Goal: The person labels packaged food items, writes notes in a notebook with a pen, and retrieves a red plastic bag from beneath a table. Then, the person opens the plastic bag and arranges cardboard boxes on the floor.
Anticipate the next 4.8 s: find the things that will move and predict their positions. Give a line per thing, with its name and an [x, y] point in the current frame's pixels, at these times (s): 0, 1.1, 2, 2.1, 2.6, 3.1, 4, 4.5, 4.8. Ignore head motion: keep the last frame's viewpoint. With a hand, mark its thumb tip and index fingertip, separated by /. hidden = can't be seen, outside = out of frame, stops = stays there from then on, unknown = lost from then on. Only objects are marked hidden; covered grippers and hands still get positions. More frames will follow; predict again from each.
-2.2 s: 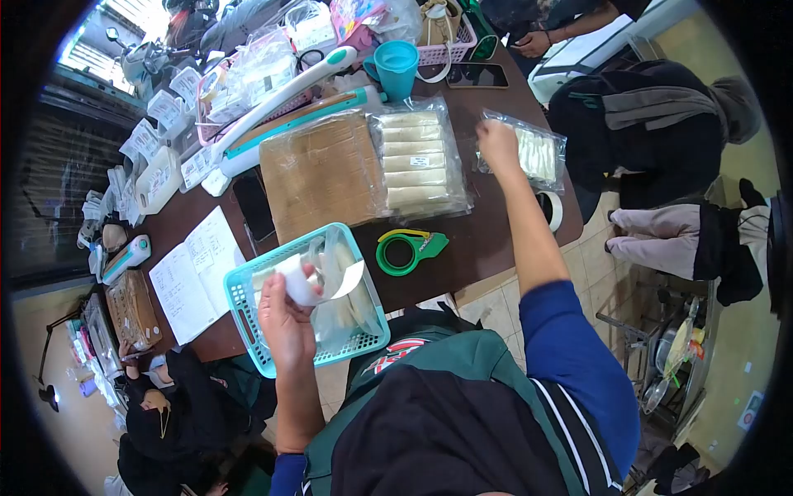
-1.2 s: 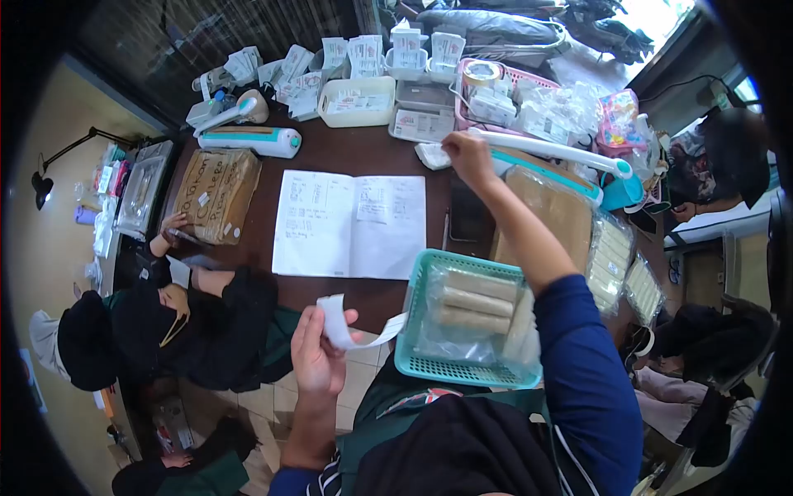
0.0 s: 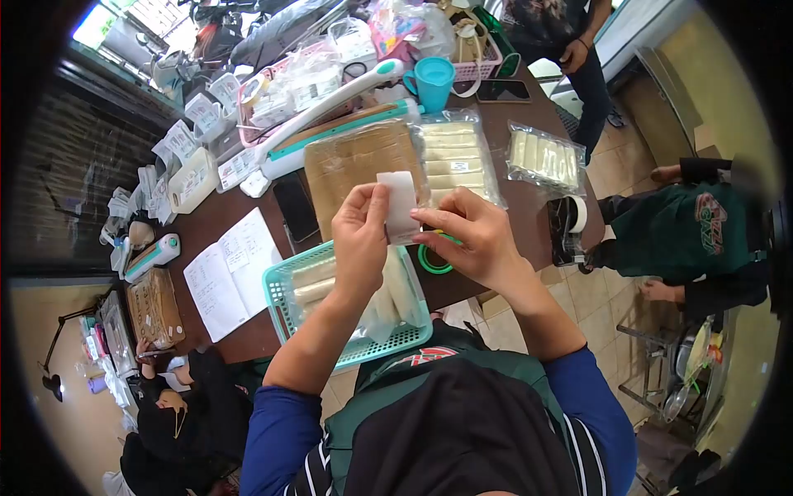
white label strip: [398, 206] [402, 211] [385, 226] [384, 231] [416, 189] [432, 178] [500, 162] [511, 168] [439, 162]
clear pack of pale rolls: [545, 159] [545, 159] [559, 119] [551, 108] [450, 164] [451, 165] [506, 153] [519, 142] [524, 148]
stack of packaged pale rolls: [455, 159] [455, 159] [455, 159] [455, 159] [458, 186] [461, 212] [519, 196] [530, 189] hidden
left hand: [379, 187]/[390, 190] [383, 190]/[391, 193] [361, 210]/[373, 211] [363, 204]/[375, 208] [408, 175]/[414, 184] [426, 167]/[431, 176] [497, 154]/[494, 162] [508, 158]/[504, 163] [411, 117]/[421, 122]
right hand: [425, 240]/[419, 215] [552, 150]/[554, 154] [586, 122]/[586, 128] [587, 95]/[587, 100] [465, 100]/[465, 99] [488, 165]/[488, 167] [534, 153]/[535, 154] [530, 129]/[538, 108] [498, 139]/[499, 110]

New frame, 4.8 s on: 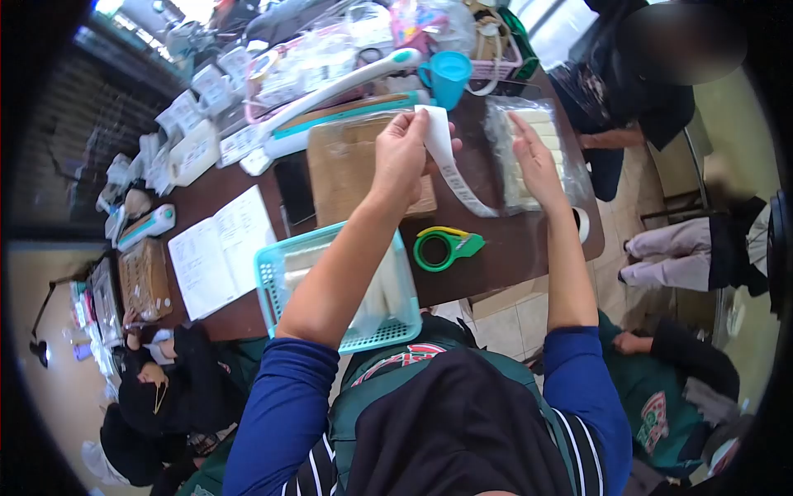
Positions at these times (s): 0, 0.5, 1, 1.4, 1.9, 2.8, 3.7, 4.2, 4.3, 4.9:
white label strip: [446, 159] [252, 228] [247, 192] [231, 104] [225, 143] hidden hidden hidden hidden hidden
teal plastic basket with bagged rolls: [335, 291] [335, 291] [335, 291] [332, 288] [323, 291] [342, 288] [337, 287] [362, 293] [381, 291] [468, 263]
green tape dispenser: [442, 248] [442, 248] [442, 248] [442, 248] [442, 248] [442, 248] [471, 225] [392, 175] stops
left hand: [423, 110]/[432, 116] [210, 184]/[230, 185] [268, 309]/[249, 295] [274, 313]/[261, 299] [272, 314]/[259, 299] [277, 304]/[274, 305] [278, 308]/[272, 289] [301, 320]/[293, 300] [317, 314]/[309, 294] [405, 287]/[396, 266]
right hand: [509, 142]/[513, 113] [271, 264]/[260, 238] [250, 202]/[248, 174] [242, 102]/[236, 94] [232, 130]/[222, 127] [413, 282]/[417, 277] [484, 232]/[495, 222] [462, 154]/[479, 153] [529, 187]/[528, 199] [567, 249]/[577, 240]

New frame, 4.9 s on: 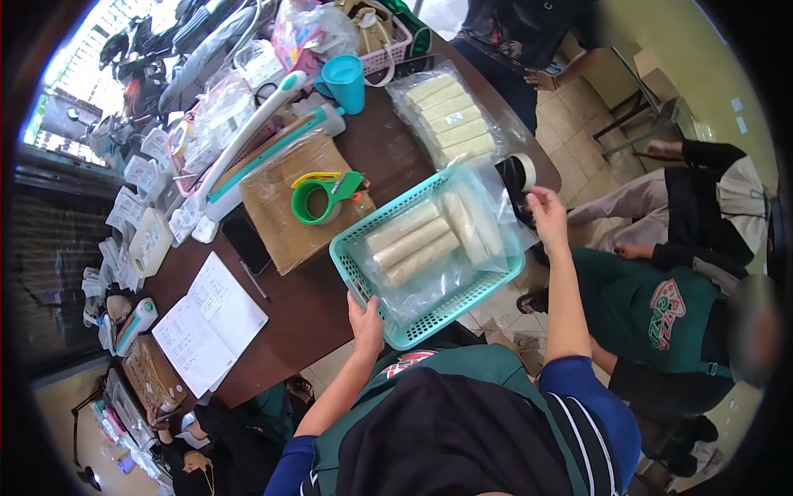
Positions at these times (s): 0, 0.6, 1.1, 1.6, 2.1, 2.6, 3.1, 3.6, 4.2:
teal plastic basket with bagged rolls: [428, 252] [435, 248] [442, 239] stops
black desktop tape dispenser: [518, 185] [531, 169] [532, 170] hidden hidden hidden hidden hidden hidden
open lined notebook: [208, 325] [208, 325] [208, 325] [207, 328] [208, 327] [205, 333] [209, 334] [214, 326] [245, 330]
black ballpoint pen: [254, 280] [254, 280] [254, 280] [254, 280] [254, 280] [246, 275] [242, 289] [224, 311] [264, 315]
left hand: [375, 298]/[360, 281] [381, 293]/[368, 270] [319, 306]/[305, 304] [261, 339]/[232, 330] [227, 347]/[214, 342] [233, 371]/[238, 369] [223, 350]/[208, 341] [208, 361]/[191, 367] [236, 380]/[217, 375]
right hand: [523, 198]/[530, 185] [530, 195]/[548, 177] [539, 219]/[530, 231] [555, 219]/[554, 221] [364, 269]/[359, 249] [247, 297]/[250, 288] [226, 301]/[226, 297] [223, 326]/[207, 305] [263, 338]/[247, 305]

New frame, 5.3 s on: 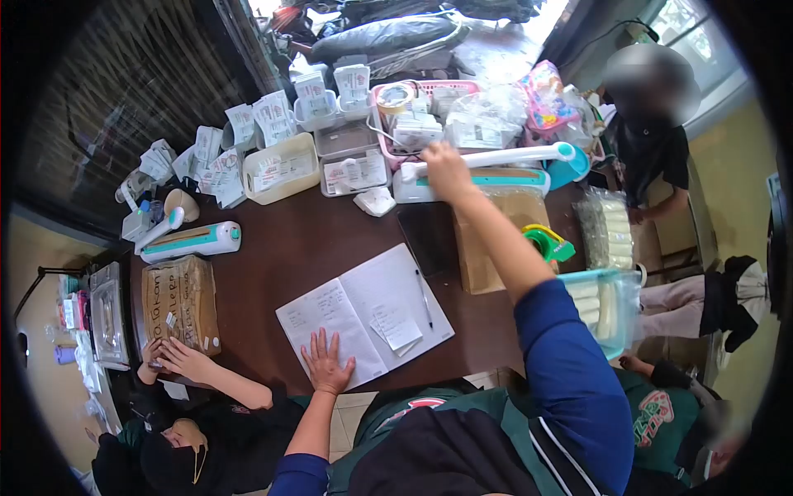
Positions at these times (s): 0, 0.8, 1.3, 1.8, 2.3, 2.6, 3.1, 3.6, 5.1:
black ballpoint pen: [424, 299] [424, 299] [424, 299] [427, 288] [352, 320] [343, 303] [340, 304] [337, 314] [356, 365]
clear plastic ruler: hidden [339, 237] [340, 356] [337, 357] [333, 356] [332, 356] [332, 356] [333, 357] hidden
left hand: [352, 360]/[335, 335] [349, 357]/[327, 332] [342, 365]/[322, 337] [340, 363]/[320, 328] stops
right hand: [429, 163]/[429, 161] [383, 248]/[363, 224] [390, 330]/[386, 317] [430, 309]/[437, 305] [332, 319]/[337, 320] [325, 303]/[330, 301] [324, 303]/[327, 301] [324, 311]/[327, 309] [345, 359]/[348, 358]

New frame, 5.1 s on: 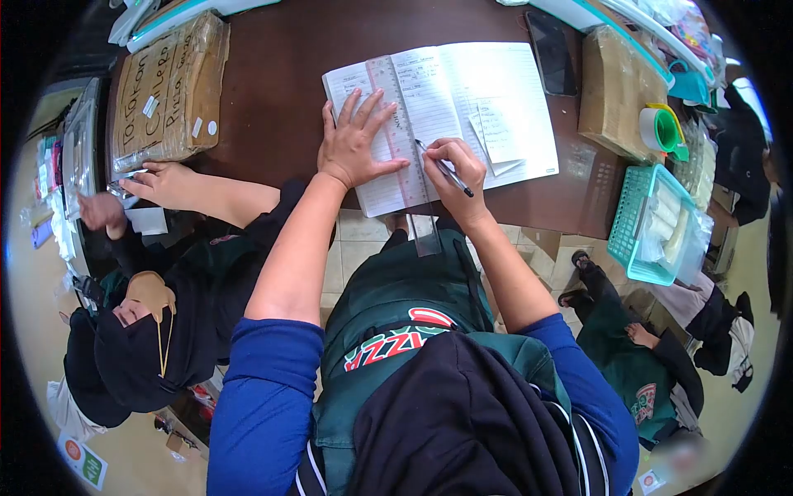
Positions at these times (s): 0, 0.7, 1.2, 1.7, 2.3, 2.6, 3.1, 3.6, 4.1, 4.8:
black ballpoint pen: [446, 170] [433, 203] [601, 71] [679, 17] [515, 140] [536, 130] [581, 153] [576, 141] [520, 134] [471, 138]
clear plastic ruler: hidden [407, 151] [509, 48] outside hidden hidden hidden hidden hidden hidden
small handwritten paper slip: [501, 130] [501, 130] [501, 130] [501, 130] [501, 130] [509, 121] [547, 145] [541, 136] [552, 136] [552, 136]
small handwritten paper slip: [488, 151] [488, 151] [488, 151] [488, 151] [488, 151] [488, 151] [500, 140] [499, 130] [490, 137] [512, 141]
right hand: [429, 157]/[437, 156] [427, 205]/[443, 196] [613, 150]/[620, 119] unknown

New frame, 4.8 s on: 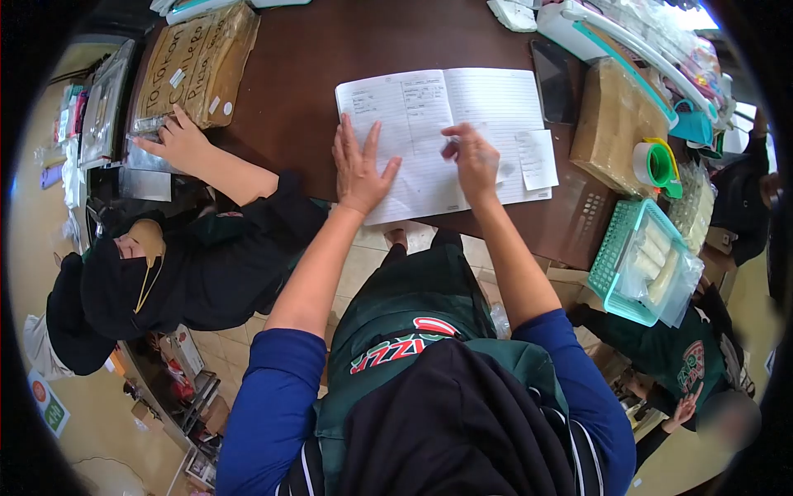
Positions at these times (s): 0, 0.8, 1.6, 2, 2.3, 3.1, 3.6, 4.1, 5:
black ballpoint pen: [454, 148] [495, 177] [534, 171] [513, 159] [504, 154] [472, 182] [488, 160] [462, 170] [475, 156]
small handwritten paper slip: [494, 155] [480, 156] [532, 157] [508, 149] [498, 134] [495, 134] [480, 134] [480, 128] [495, 128]
left hand: [397, 160]/[379, 122] [401, 176]/[407, 137] [398, 175]/[403, 135] [398, 176]/[402, 134] [399, 177]/[404, 138] [399, 177]/[405, 138] [398, 173]/[395, 130] [380, 216]/[361, 211] [380, 217]/[371, 211]
right hand: [460, 129]/[445, 136] [474, 177]/[504, 153] [528, 174]/[559, 162] [502, 160]/[534, 143] [495, 151]/[523, 136] [464, 177]/[475, 156] [470, 163]/[502, 136] [472, 165]/[453, 145] [485, 155]/[514, 122]

